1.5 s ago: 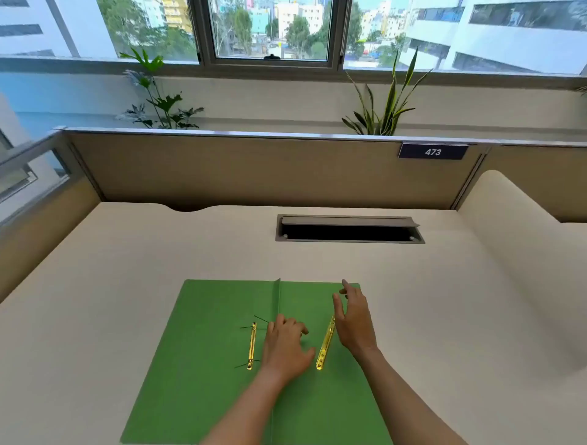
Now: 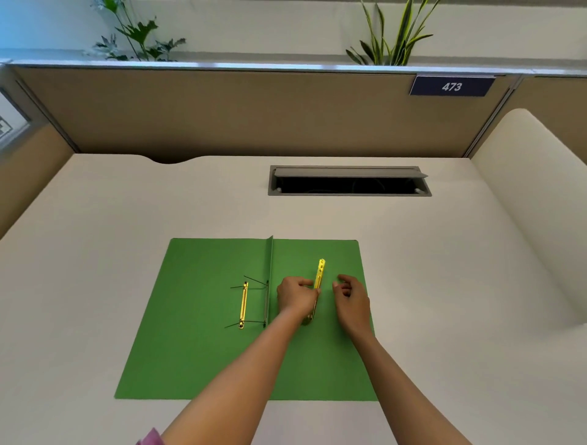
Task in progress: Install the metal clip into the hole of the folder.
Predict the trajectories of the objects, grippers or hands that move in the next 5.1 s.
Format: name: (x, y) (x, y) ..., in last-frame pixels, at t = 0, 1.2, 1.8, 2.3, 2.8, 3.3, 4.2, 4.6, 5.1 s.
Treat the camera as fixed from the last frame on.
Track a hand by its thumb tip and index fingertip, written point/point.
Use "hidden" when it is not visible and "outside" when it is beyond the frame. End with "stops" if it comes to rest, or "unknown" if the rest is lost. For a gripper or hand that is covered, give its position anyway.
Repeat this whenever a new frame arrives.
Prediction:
gold metal clip bar: (316, 289) (241, 294) (242, 294) (242, 295) (243, 296) (243, 298) (242, 297) (244, 298) (255, 303)
left hand: (318, 289)/(311, 285) (244, 295)/(243, 295) (245, 296)/(244, 295) (246, 298)/(244, 298) (245, 298)/(244, 299) (246, 299)/(244, 300) (244, 297)/(244, 298) (248, 299)/(247, 301) (256, 305)/(251, 299)
right hand: (334, 283)/(338, 278) (256, 280)/(254, 279) (256, 279)/(256, 279) (258, 278)/(257, 278) (256, 280)/(255, 279) (261, 293)/(261, 292) (247, 319)/(247, 315) (248, 319)/(248, 315) (272, 305)/(274, 302)

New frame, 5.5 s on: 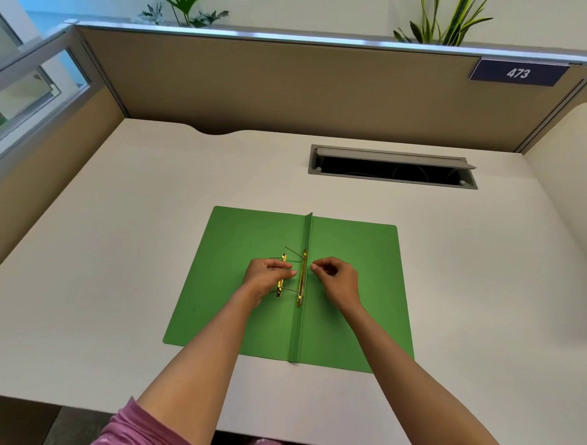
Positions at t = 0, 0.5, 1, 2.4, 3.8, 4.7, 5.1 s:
left hand: (296, 275)/(292, 269) (302, 273)/(301, 264) (308, 286)/(308, 264) stops
right hand: (312, 267)/(314, 266) (305, 272)/(316, 266) (307, 275)/(316, 266) (309, 249)/(312, 247) (303, 277)/(312, 286) (307, 293)/(311, 292) (313, 299)/(304, 293)

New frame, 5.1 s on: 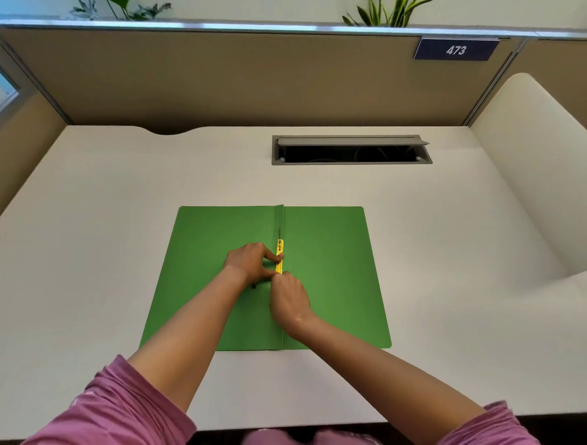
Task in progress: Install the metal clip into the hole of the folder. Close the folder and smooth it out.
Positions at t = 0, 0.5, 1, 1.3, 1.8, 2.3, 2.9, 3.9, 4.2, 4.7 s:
green paper folder: (273, 274) (273, 274) (273, 274) (273, 274) (273, 274) (273, 274) (273, 269) (272, 268) (287, 266) (331, 257)
left hand: (284, 273)/(281, 257) (286, 277)/(282, 255) (285, 276)/(282, 255) (286, 277)/(282, 254) (285, 274)/(280, 258) (214, 265)/(195, 268) (190, 267)/(160, 278) (216, 197)/(237, 211) (255, 210)/(262, 215) (302, 263)/(293, 249)
right hand: (288, 287)/(279, 282) (294, 297)/(285, 292) (285, 298)/(281, 299) (298, 294)/(296, 288) (335, 277)/(345, 256) (334, 268)/(344, 247) (335, 268)/(343, 248) (334, 269)/(342, 248) (333, 254)/(343, 241) (388, 201)/(362, 206)

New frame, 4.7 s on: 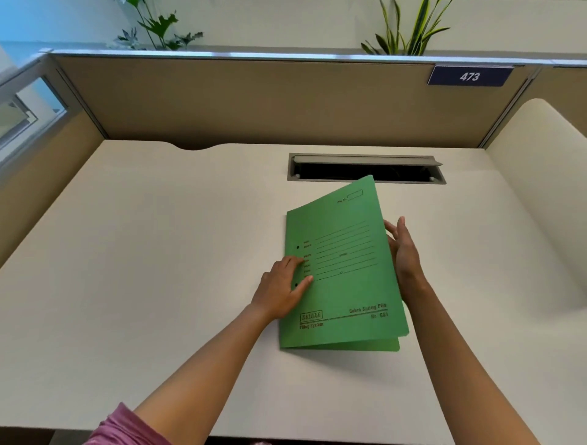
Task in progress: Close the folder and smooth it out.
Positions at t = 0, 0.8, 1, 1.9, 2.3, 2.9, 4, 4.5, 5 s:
green paper folder: (339, 271) (336, 281) (335, 281) (339, 283) (339, 281) (289, 245) (231, 197) stops
left hand: (311, 276)/(303, 261) (313, 289)/(304, 267) (314, 289)/(305, 269) (301, 279)/(298, 276) (299, 274)/(298, 266) (249, 243)/(251, 238) (220, 227)/(197, 205) (225, 229)/(199, 203) (226, 231)/(203, 204)
right hand: (397, 219)/(371, 222) (364, 275)/(379, 256) (354, 286)/(368, 266) (355, 289)/(365, 268) (366, 280)/(382, 265) (327, 263)/(335, 250) (251, 222)/(272, 205) (242, 225)/(259, 206) (244, 230)/(258, 209)

